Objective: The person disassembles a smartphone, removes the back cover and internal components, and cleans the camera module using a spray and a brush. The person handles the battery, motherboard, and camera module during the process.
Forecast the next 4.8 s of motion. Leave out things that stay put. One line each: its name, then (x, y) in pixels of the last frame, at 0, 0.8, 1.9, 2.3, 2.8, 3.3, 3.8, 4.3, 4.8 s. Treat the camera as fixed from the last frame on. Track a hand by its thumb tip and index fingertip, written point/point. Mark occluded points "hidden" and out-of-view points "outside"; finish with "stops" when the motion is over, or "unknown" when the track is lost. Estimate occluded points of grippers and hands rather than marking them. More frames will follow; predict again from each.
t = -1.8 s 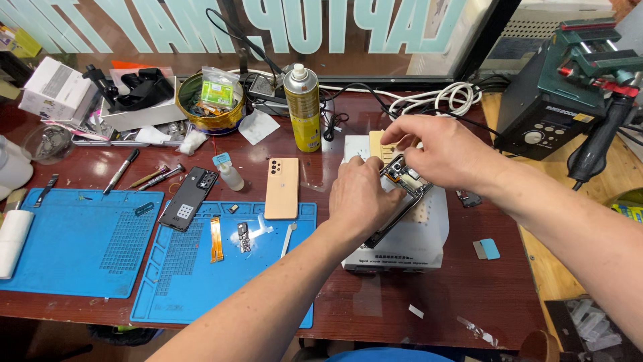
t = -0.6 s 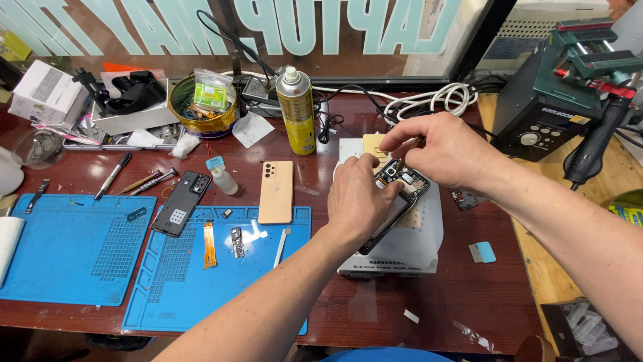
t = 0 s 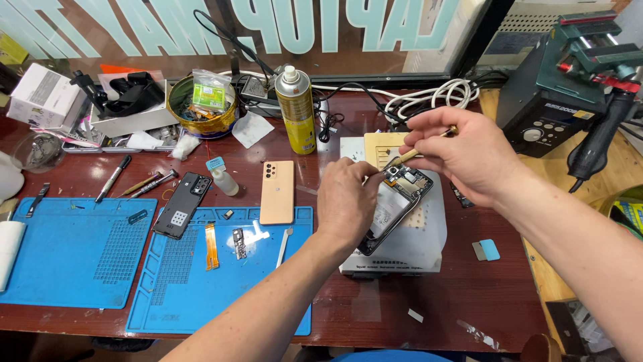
opened smartphone chassis with battery: (390, 208) (377, 201) (391, 195) (396, 197) (386, 202) (386, 202) (386, 202) (396, 195) (399, 194)
gold precision screwdriver: (420, 148) (363, 137) (472, 189) (452, 232) (454, 260) stops
long metal tweezers: (283, 247) (283, 247) (283, 247) (283, 247) (283, 247) (281, 259) (355, 140) (516, 132) (492, 139)
left hand: (375, 177)/(370, 178) (325, 172)/(321, 157) (409, 228)/(369, 179) (411, 227)/(371, 184) (363, 159)/(334, 151) (274, 254)/(274, 248) (345, 167)/(338, 164) (404, 214)/(364, 179) (403, 215)/(369, 179)
right hand: (418, 141)/(409, 127) (432, 135)/(433, 124) (479, 191)/(471, 188) (448, 236)/(451, 233) (453, 195)/(458, 197) (460, 127)/(450, 133) (414, 166)/(408, 154) (464, 139)/(472, 141) (448, 145)/(452, 152)

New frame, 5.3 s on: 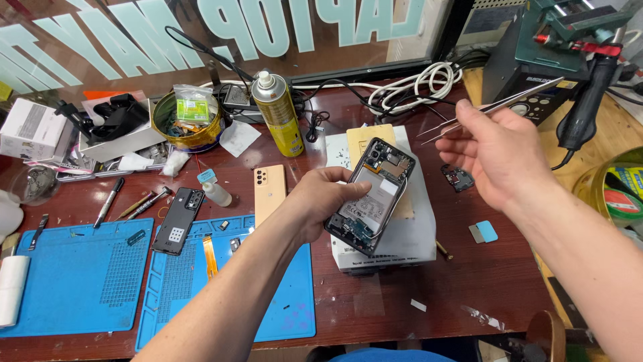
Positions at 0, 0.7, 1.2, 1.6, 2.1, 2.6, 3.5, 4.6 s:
opened smartphone chassis with battery: (372, 196) (296, 161) (331, 188) (362, 185) (368, 180) (370, 191) (370, 199) (373, 198)
long metal tweezers: (489, 109) (431, 120) (464, 77) (488, 106) (475, 140) (414, 195) (401, 230) (420, 217)
motherboard with camera modules: (389, 160) (307, 114) (342, 133) (372, 127) (374, 124) (372, 144) (373, 156) (373, 149)
small blue charging board: (357, 228) (289, 206) (325, 236) (355, 233) (367, 225) (371, 222) (371, 233) (377, 235)
translucent silicone pad: (410, 213) (393, 185) (378, 132) stops
left hand: (370, 184)/(368, 187) (287, 153)/(325, 147) (302, 146)/(365, 147) (338, 138)/(405, 149) (338, 128)/(405, 139) (341, 149)/(392, 156) (346, 159)/(387, 168) (358, 166)/(389, 171)
right hand: (466, 105)/(463, 121) (415, 147)/(419, 150) (465, 67)/(441, 91) (423, 110)/(414, 107) (408, 142)/(402, 127) (382, 182)/(382, 165) (379, 207)/(369, 187) (380, 195)/(378, 175)

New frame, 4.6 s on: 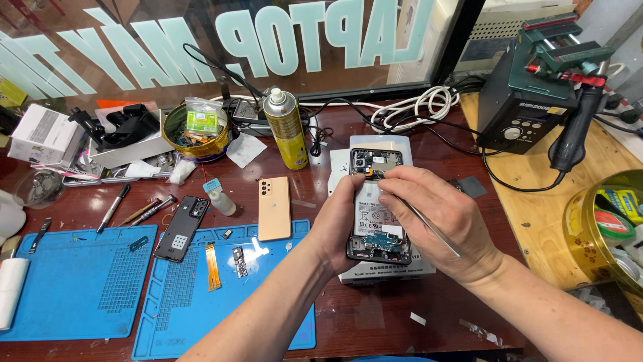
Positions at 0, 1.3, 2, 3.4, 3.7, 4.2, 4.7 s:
opened smartphone chassis with battery: (378, 206) (386, 208) (380, 210) (354, 198) (341, 195) (335, 196) (333, 193)
long metal tweezers: (426, 220) (411, 178) (397, 178) (432, 149) (440, 147) (462, 103) (452, 129)
motherboard with camera modules: (377, 161) (384, 159) (375, 160) (398, 145) (399, 143) (385, 107) (413, 93)
small blue charging board: (382, 241) (388, 251) (383, 257) (366, 239) (357, 233) (352, 223) (389, 217)
left hand: (362, 177)/(391, 183) (373, 176)/(413, 187) (363, 161)/(408, 176) (320, 158)/(369, 163) (304, 157)/(358, 162) (298, 166)/(344, 164) (295, 162)/(341, 159)
right hand: (385, 203)/(383, 185) (395, 183)/(395, 159) (389, 186)/(396, 170) (400, 167)/(411, 163) (402, 165)/(408, 160) (404, 128)/(403, 128) (448, 89)/(416, 110)

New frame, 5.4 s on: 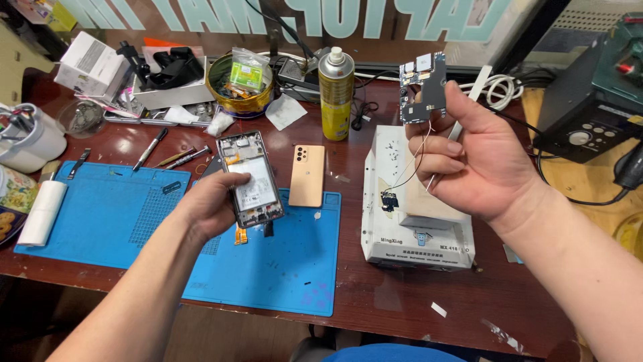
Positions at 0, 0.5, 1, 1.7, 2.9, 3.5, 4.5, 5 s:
opened smartphone chassis with battery: (250, 179) (284, 236) (313, 249) (308, 255) stops
long metal tweezers: (460, 123) (391, 131) (418, 133) (373, 156) hidden (317, 92) (314, 88) (306, 91)
motherboard with camera modules: (423, 88) (357, 105) (381, 108) (355, 128) (294, 134) (292, 130) (287, 137) (276, 145)
small blue charging board: (390, 201) (332, 191) (349, 191) hidden hidden (281, 193) (284, 208) (270, 209)
left hand: (246, 173)/(259, 165) (281, 233)/(286, 214) (304, 249)/(302, 225) (348, 141)/(345, 137) (294, 142)/(299, 143) (294, 139)/(290, 143) (283, 144)/(279, 143) (271, 150)/(261, 148)
right hand: (455, 83)/(426, 101) (380, 98)/(365, 109) (405, 111)/(395, 125) (360, 151)/(371, 140) (300, 133)/(304, 98) (300, 124)/(306, 91) (296, 132)/(298, 106) (285, 141)/(288, 118)

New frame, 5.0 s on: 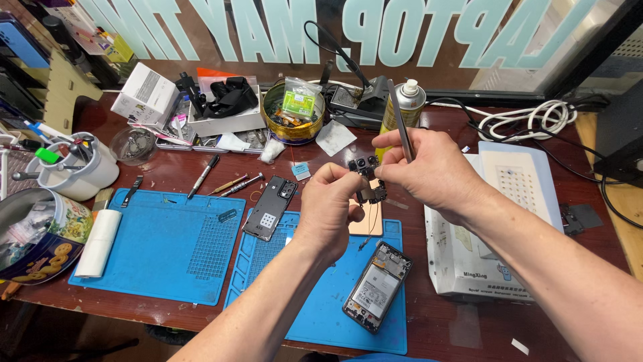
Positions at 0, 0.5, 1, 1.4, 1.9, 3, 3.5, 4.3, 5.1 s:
long metal tweezers: (400, 123) (402, 132) (394, 153) (367, 175) (339, 148) (467, 172) (560, 182) (567, 178) (561, 213)
motherboard with camera modules: (368, 177) (371, 178) (335, 186) (306, 182) (285, 188) (440, 118) (507, 149) (522, 167) (519, 171)
small blue charging board: (364, 243) (369, 243) (345, 234) (334, 241) (306, 244) (413, 203) (503, 238) (513, 234) (517, 226)
left hand: (364, 183)/(352, 181) (371, 181)/(359, 180) (335, 189)/(326, 187) (308, 188)/(308, 192) (292, 195)/(296, 199) (423, 126)/(425, 130) (495, 156)/(490, 157) (509, 176)/(484, 191) (510, 234)/(502, 226)
right hand: (379, 173)/(376, 149) (379, 174)/(377, 151) (380, 184)/(380, 169) (368, 194)/(367, 179) (345, 162)/(342, 145) (468, 161)/(446, 172) (528, 192)/(527, 197) (543, 198)/(551, 200) (540, 223)/(532, 208)

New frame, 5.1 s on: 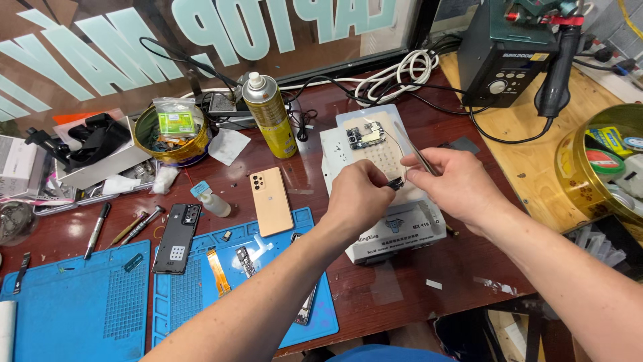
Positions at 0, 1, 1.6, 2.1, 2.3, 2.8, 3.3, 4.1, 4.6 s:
long metal tweezers: (423, 161) (493, 153) (490, 162) (486, 155) (487, 154) (484, 152) (473, 150) (463, 160) (483, 158)
small blue charging board: (396, 184) (404, 180) (395, 174) (393, 169) (395, 166) (396, 163) (391, 162) stops
left hand: (389, 193)/(383, 188) (399, 185)/(397, 178) (390, 175)/(391, 176) (390, 171)/(389, 170) (393, 168)/(386, 165) (396, 166)/(386, 163) (390, 167)/(382, 162) stops
right hand: (408, 175)/(403, 163) (455, 154)/(456, 147) (447, 158)/(442, 157) (446, 150)/(440, 150) (446, 149)/(439, 147) (438, 149)/(430, 150) (432, 148)/(427, 148) (435, 147)/(426, 151) (440, 154)/(436, 151)

